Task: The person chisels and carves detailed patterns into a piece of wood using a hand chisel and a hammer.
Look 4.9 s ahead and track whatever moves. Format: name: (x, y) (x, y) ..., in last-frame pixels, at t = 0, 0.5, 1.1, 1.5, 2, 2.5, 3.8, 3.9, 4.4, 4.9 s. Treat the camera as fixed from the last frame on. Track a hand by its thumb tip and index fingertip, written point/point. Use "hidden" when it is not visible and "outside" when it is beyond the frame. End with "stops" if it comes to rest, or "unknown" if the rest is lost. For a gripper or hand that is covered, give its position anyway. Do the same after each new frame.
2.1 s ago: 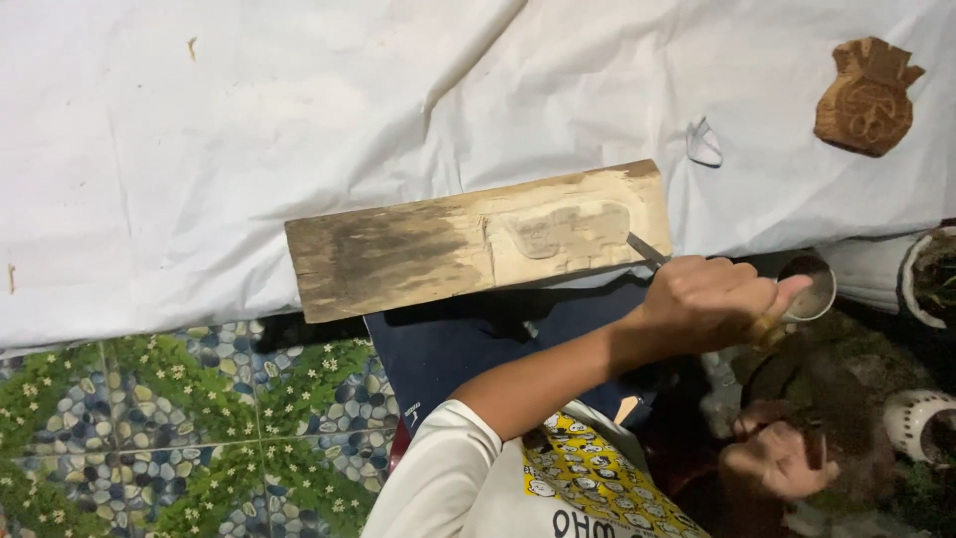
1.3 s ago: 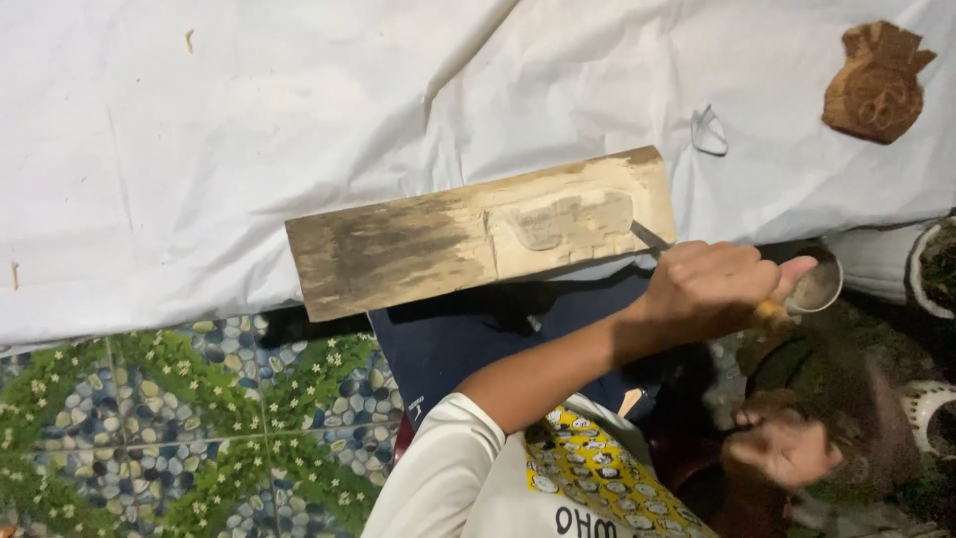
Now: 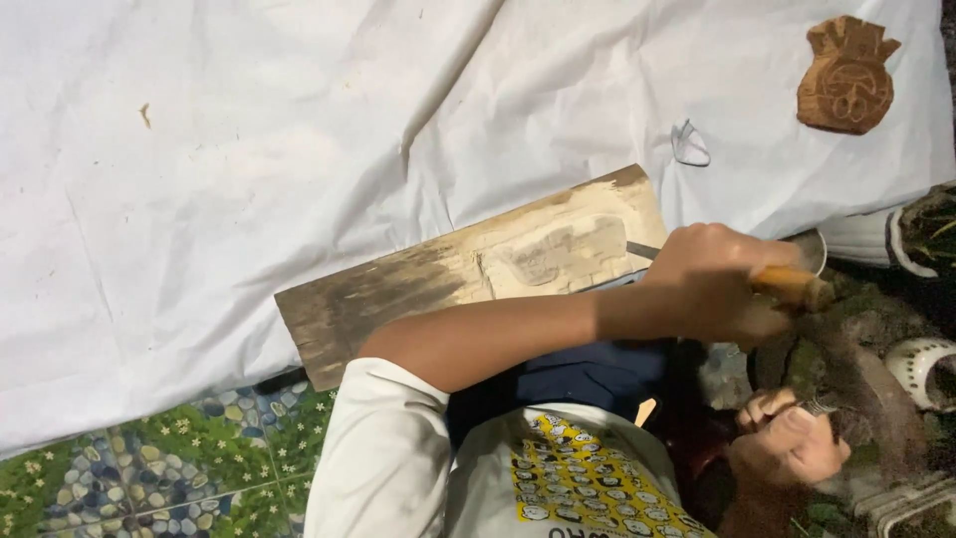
wood-handled chisel: (732, 272) (721, 293) (733, 306) (735, 304) (728, 305) (714, 299) (708, 292) (701, 286) stops
dark wooden hammer: (856, 386) (923, 447) (841, 426) (866, 445) (860, 406) (890, 428) (857, 422) (827, 387) (856, 402) (859, 395)
left hand: (767, 319)/(803, 289) (777, 310)/(784, 313) (799, 316)/(797, 304) (806, 300)/(772, 310) (793, 339)/(790, 311) (779, 310)/(775, 285) (780, 272)/(758, 285) (765, 251)/(739, 287) (763, 251)/(727, 292) (764, 247)/(726, 290)
right hand: (778, 436)/(771, 412) (818, 455)/(820, 457) (807, 454)/(777, 447) (820, 462)/(796, 447) (806, 431)/(772, 431) (832, 451)/(796, 447) (828, 461)/(756, 422) (813, 449)/(755, 412) (833, 446)/(760, 409) (806, 445)/(767, 416)

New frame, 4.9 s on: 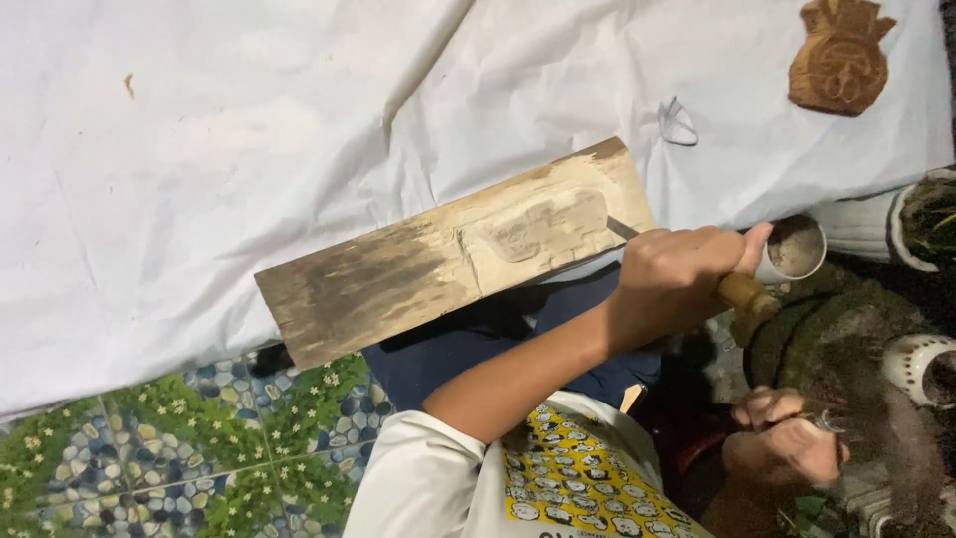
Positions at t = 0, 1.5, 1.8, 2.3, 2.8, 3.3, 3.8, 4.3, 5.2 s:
wood-handled chisel: (695, 267) (691, 267) (689, 264) (690, 260) (694, 257) (693, 251) (688, 247) (695, 240) (698, 243)
dark wooden hammer: (866, 400) (865, 399) (859, 392) (860, 388) (841, 371) (832, 361) (851, 360) (847, 354) (882, 373)
left hand: (756, 234)/(718, 277) (751, 225)/(716, 272) (748, 224)/(712, 272) (754, 218)/(717, 264) (760, 217)/(721, 261) (761, 225)/(723, 256) (762, 228)/(721, 253) (766, 217)/(729, 243) (772, 236)/(739, 251)
right hand: (809, 450)/(771, 420) (803, 435)/(771, 420) (798, 431)/(805, 428) (810, 421)/(766, 420) (791, 395)/(770, 414) (799, 398)/(765, 424) (802, 397)/(782, 412) (802, 390)/(779, 414) (786, 403)/(790, 409)

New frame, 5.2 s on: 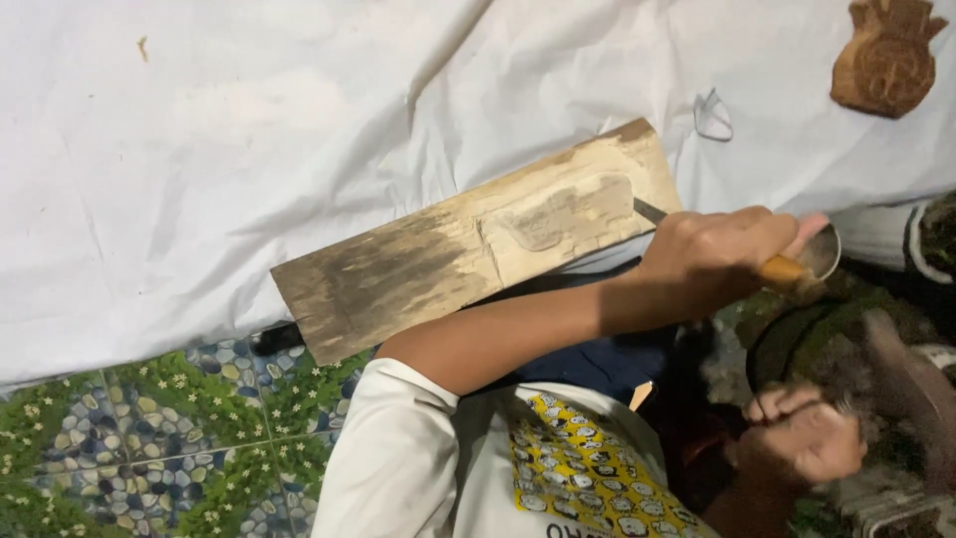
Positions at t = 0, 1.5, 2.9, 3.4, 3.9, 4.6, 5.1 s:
dark wooden hammer: (893, 381) (884, 368) (865, 348) (878, 344) (882, 346) (874, 344) (870, 341)
left hand: (811, 245)/(770, 257) (809, 235)/(775, 248) (797, 225)/(762, 238) (803, 231)/(766, 241) (808, 226)/(768, 240) (809, 230)/(770, 241) (804, 230)/(763, 243)
right hand: (792, 405)/(795, 410) (775, 417)/(795, 432) (815, 385)/(783, 403) (821, 386)/(783, 405) (807, 395)/(790, 394) (818, 384)/(798, 400) (819, 379)/(791, 404)

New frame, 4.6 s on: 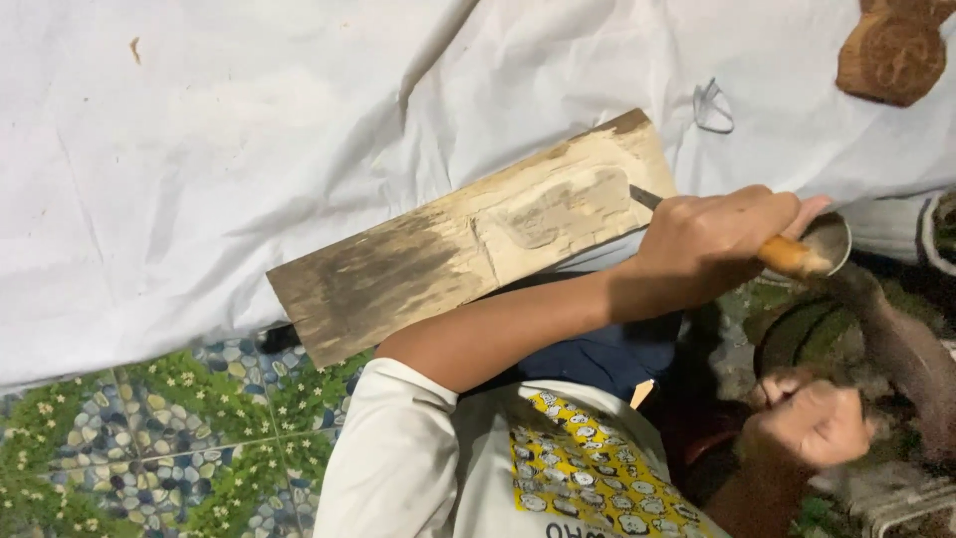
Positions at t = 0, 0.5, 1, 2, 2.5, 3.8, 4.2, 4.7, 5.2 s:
wood-handled chisel: (733, 233) (728, 232) (719, 230) (710, 219) (720, 220) (728, 215) (730, 224) (722, 235) (725, 234)
dark wooden hammer: (884, 338) (881, 334) (864, 333) (864, 323) (868, 323) (872, 327) (895, 336) (905, 343) (901, 355)
left hand: (819, 225)/(777, 236) (813, 225)/(769, 238) (799, 223)/(762, 234) (791, 218)/(755, 228) (803, 221)/(760, 241) (839, 227)/(791, 240) (832, 203)/(796, 244) (813, 201)/(781, 253) (818, 219)/(799, 248)
right hand: (824, 378)/(803, 394) (825, 373)/(796, 398) (817, 378)/(786, 395) (820, 368)/(786, 384) (792, 387)/(787, 397) (779, 389)/(798, 401) (852, 379)/(818, 404) (867, 379)/(834, 370) (818, 400)/(808, 420)

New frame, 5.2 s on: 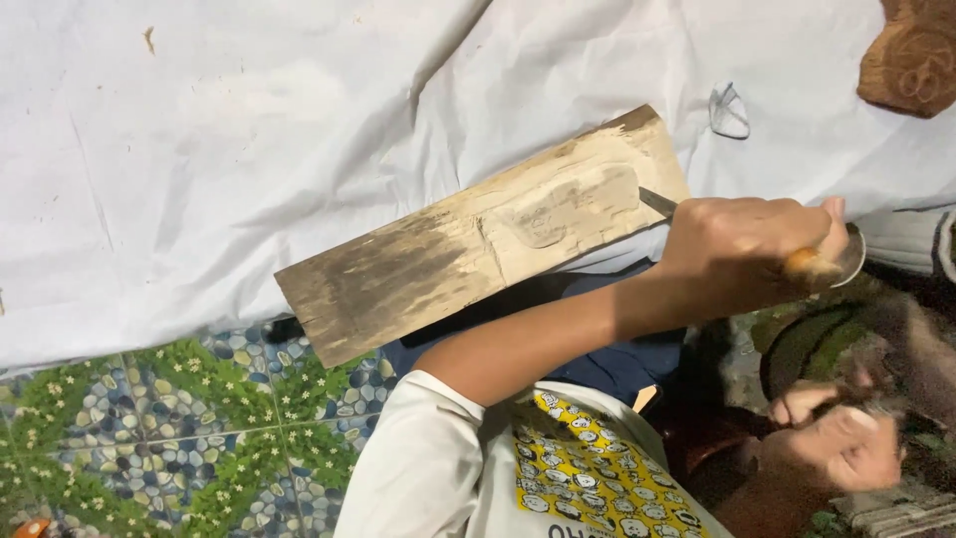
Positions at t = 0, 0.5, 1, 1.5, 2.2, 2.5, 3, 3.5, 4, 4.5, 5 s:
wood-handled chisel: (741, 239) (753, 233) (755, 205) (791, 235) (760, 221) (754, 222) (747, 221) (758, 221) (764, 222) (743, 226) (733, 230)
dark wooden hammer: (911, 365) (885, 351) (883, 377) (873, 374) (932, 384) (938, 362) (929, 347) (899, 351) (925, 351) (896, 325) (885, 320)
left hand: (840, 228)/(817, 256) (848, 238)/(823, 251) (867, 198)/(819, 221) (931, 226)/(843, 253) (878, 208)/(812, 238) (866, 209)/(797, 239) (852, 205)/(786, 235) (876, 198)/(806, 232) (880, 201)/(809, 240) (845, 233)/(790, 248) (823, 212)/(762, 254)
right hand: (823, 406)/(812, 425) (852, 386)/(795, 406) (763, 420)/(798, 407) (831, 393)/(802, 371) (856, 387)/(815, 406) (854, 384)/(817, 380) (860, 383)/(816, 380) (837, 386)/(799, 397) (826, 394)/(821, 398) (753, 410)/(784, 402) (768, 386)/(825, 344)

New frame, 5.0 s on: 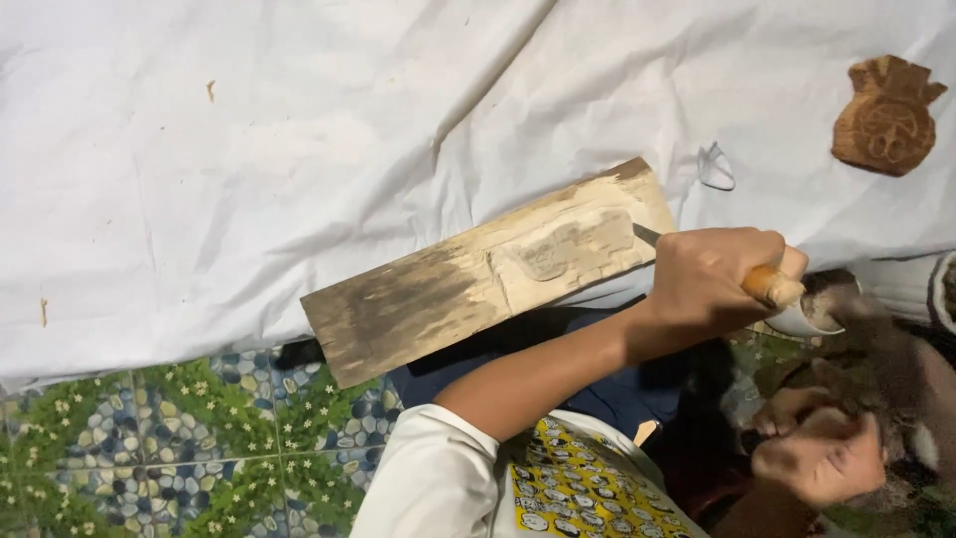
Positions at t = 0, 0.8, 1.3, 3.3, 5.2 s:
dark wooden hammer: (881, 365) (906, 378) (893, 366) (904, 381) (832, 335)
left hand: (796, 251)/(750, 288) (812, 281)/(768, 292) (815, 291)/(777, 290) (810, 277)/(785, 282) (819, 229)/(774, 285)
right hand: (773, 427)/(827, 387) (812, 416)/(828, 395) (857, 409)/(828, 397) (860, 422)/(813, 402) (790, 315)/(777, 350)

